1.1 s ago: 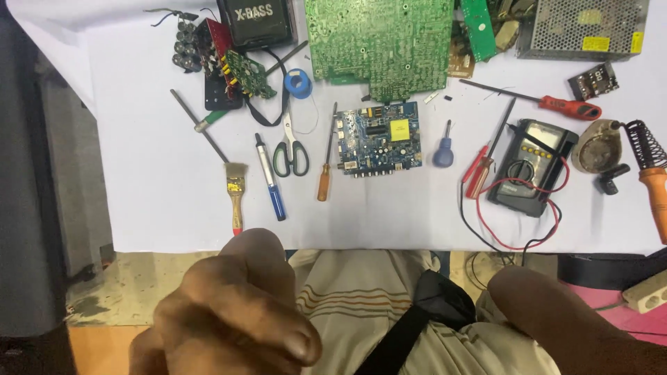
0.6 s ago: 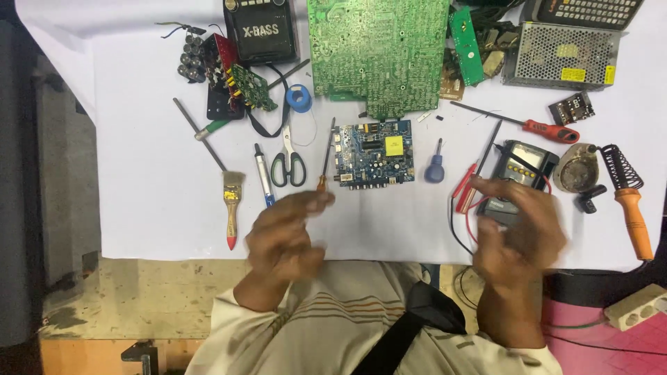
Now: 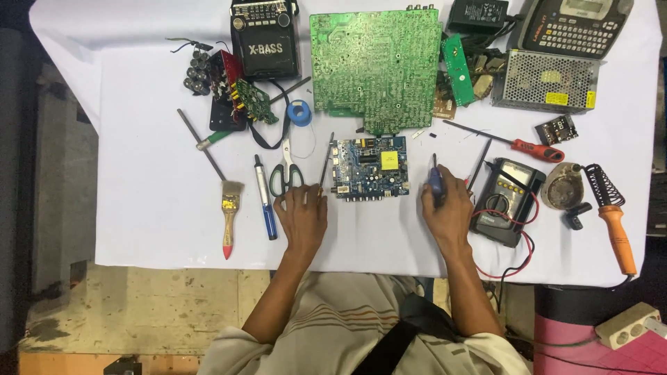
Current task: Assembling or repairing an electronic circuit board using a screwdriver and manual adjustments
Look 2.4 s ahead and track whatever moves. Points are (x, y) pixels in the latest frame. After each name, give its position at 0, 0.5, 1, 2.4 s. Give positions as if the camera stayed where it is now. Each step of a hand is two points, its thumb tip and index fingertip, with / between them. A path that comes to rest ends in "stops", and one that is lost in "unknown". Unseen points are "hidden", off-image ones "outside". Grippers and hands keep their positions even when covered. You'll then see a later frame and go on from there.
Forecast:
orange-handled long screwdriver: (324, 172) (312, 187) (323, 200) (330, 173)
stubby blue screwdriver: (436, 180) (434, 178) (416, 169) (377, 159)
left hand: (322, 197)/(318, 186) (307, 207)/(306, 194) (324, 201)/(320, 195) (344, 171)/(337, 163)
right hand: (427, 186)/(441, 166) (429, 176)/(438, 169) (409, 167)/(421, 157) (379, 168)/(391, 144)

